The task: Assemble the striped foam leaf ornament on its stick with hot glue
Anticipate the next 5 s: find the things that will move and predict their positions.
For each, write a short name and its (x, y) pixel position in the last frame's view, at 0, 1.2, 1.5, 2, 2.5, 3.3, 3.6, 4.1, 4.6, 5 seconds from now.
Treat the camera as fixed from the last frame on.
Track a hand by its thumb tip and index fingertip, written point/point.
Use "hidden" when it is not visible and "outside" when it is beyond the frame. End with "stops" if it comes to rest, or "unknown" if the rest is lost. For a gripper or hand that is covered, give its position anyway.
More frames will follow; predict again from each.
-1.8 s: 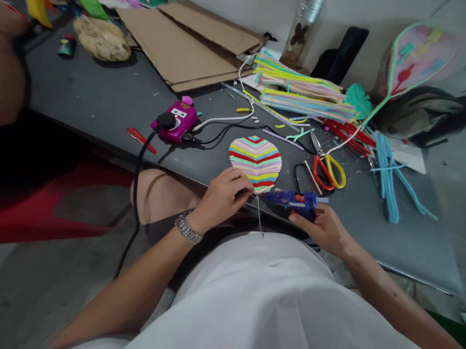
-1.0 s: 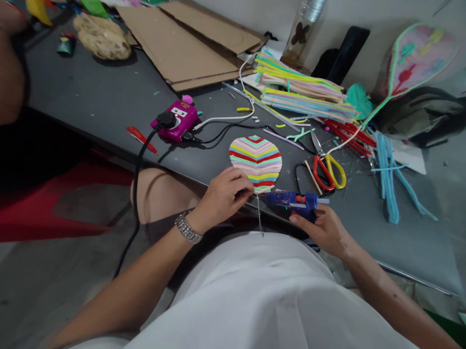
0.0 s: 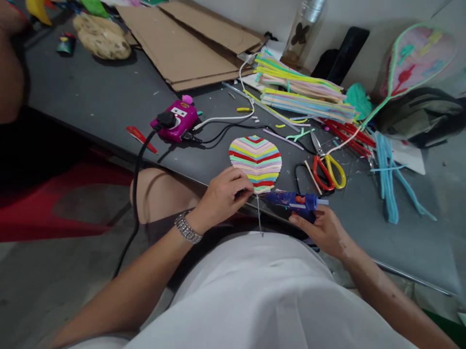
blue hot glue gun: (298, 203) (368, 196) (372, 201) stops
left hand: (251, 189)/(254, 194) (252, 190)/(254, 193) (253, 192)/(255, 193) (252, 191)/(254, 195) (249, 192)/(253, 195) (245, 193)/(253, 197) (243, 195)/(253, 197) (242, 198)/(254, 197) stops
right hand: (289, 218)/(289, 217) (380, 192)/(358, 198) (389, 194)/(366, 200) (293, 206)/(285, 201) (270, 193)/(261, 198) (270, 196)/(259, 201) (270, 195)/(259, 201) (268, 195)/(260, 201) (266, 197)/(259, 201) (262, 198)/(259, 201)

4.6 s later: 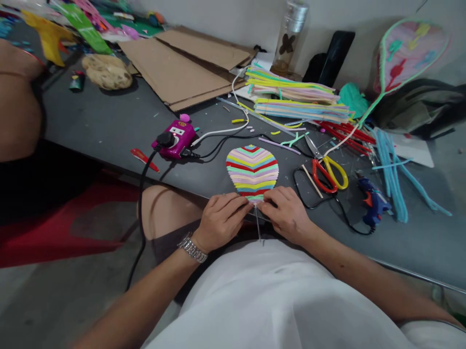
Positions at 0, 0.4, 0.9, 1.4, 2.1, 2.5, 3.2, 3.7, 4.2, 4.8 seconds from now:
short mint green pipe cleaner: (287, 142) (287, 142) (287, 142) (287, 142) (287, 142) (287, 142) (287, 142) (287, 142) (287, 142) (295, 134)
left hand: (241, 213)/(254, 207) (240, 212)/(253, 207) (239, 214)/(254, 206) (239, 213)/(251, 207) (240, 214)/(251, 206) (248, 203)/(252, 203) (248, 200)/(249, 202) (248, 199)/(248, 203) (246, 197)/(247, 198) (224, 188)/(226, 192)
right hand: (264, 206)/(258, 210) (261, 206)/(258, 210) (261, 207)/(258, 210) (267, 204)/(259, 209) (262, 205)/(258, 209) (257, 201)/(258, 205) (258, 202)/(260, 206) (257, 202)/(259, 206) (290, 163)/(288, 164) (295, 135)/(291, 138)

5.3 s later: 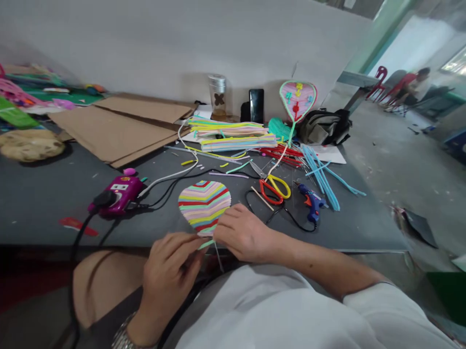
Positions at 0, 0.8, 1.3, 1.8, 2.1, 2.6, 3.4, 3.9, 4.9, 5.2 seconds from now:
short mint green pipe cleaner: (208, 243) (210, 238) (209, 236) (209, 235) (207, 235) (213, 233) (215, 233) (214, 229) stops
left hand: (202, 246)/(207, 239) (199, 240)/(203, 240) (195, 239)/(202, 239) (195, 238)/(200, 238) (199, 258)/(208, 247) (203, 255)/(215, 238) (203, 251)/(217, 236) stops
right hand: (217, 239)/(217, 242) (224, 233)/(218, 241) (227, 229)/(218, 239) (225, 231)/(220, 241) (224, 231)/(221, 241) (228, 229)/(222, 236) (224, 232)/(222, 236) (223, 235)/(221, 237) stops

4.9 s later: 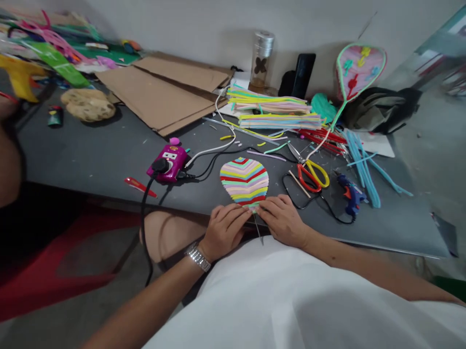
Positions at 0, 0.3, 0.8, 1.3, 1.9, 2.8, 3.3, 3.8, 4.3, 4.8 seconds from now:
striped leaf ornament on a stick: (245, 182) (245, 181) (246, 185) (248, 187) (247, 185) (257, 168) (269, 169) (250, 189) stops
short mint green pipe cleaner: (253, 208) (254, 207) (253, 207) (255, 212) (254, 210) (235, 155) (243, 181) (252, 217) (261, 212) (261, 214)
left hand: (241, 224)/(254, 213) (242, 224)/(255, 214) (243, 225)/(256, 210) (237, 225)/(249, 211) (239, 225)/(254, 209) (236, 137)/(233, 140) (228, 191)/(227, 190) (233, 235)/(241, 231) (242, 225)/(251, 217) (245, 225)/(251, 219)
right hand: (263, 216)/(256, 213) (264, 216)/(254, 214) (264, 214)/(254, 211) (277, 206)/(262, 204) (268, 210)/(258, 212) (279, 196)/(276, 192) (276, 179)/(271, 181) (257, 185)/(261, 183) (263, 179)/(265, 172) (273, 218)/(262, 217)

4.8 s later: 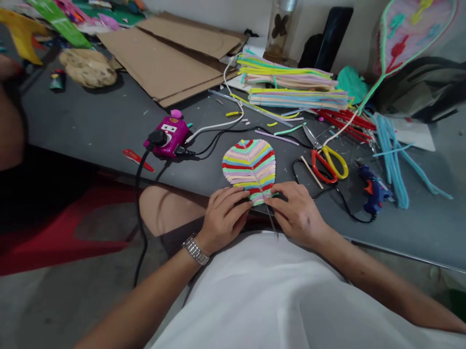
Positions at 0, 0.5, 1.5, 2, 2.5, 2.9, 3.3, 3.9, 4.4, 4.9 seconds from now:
short mint green pipe cleaner: (264, 201) (263, 201) (271, 201) (274, 193) stops
left hand: (245, 210)/(253, 205) (246, 211)/(255, 206) (254, 213)/(263, 209) (266, 209)/(275, 197) stops
right hand: (277, 206)/(265, 203) (266, 210)/(260, 205) (286, 209)/(276, 204) (287, 195)/(278, 191) (284, 191)/(277, 191) (287, 190)/(281, 193) (281, 187)/(275, 188) (284, 189)/(280, 191) (282, 189)/(278, 191) (285, 191)/(280, 195)

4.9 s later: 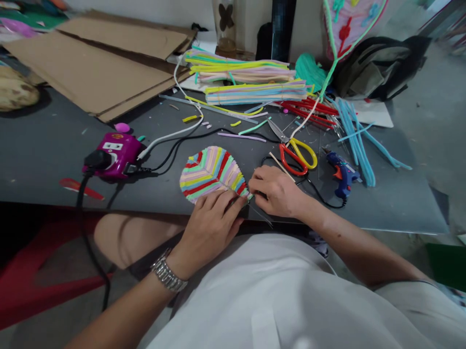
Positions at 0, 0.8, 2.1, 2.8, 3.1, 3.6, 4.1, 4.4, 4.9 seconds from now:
striped leaf ornament on a stick: (213, 177) (214, 176) (200, 197) (198, 195) stops
short mint green pipe cleaner: (249, 197) (249, 195) (242, 188) (242, 185) stops
left hand: (238, 216)/(247, 198) (242, 215)/(249, 201) (236, 210)/(239, 191) (236, 209)/(240, 189) (240, 215)/(241, 189) (230, 208)/(240, 188) (228, 209)/(240, 191) stops
right hand: (256, 192)/(253, 196) (258, 195)/(254, 197) (249, 188)/(244, 183) (253, 197)/(252, 201) (254, 197)/(249, 202) (243, 198)/(246, 200) (246, 192)/(248, 202) (246, 195)/(248, 203) (245, 198)/(248, 205)

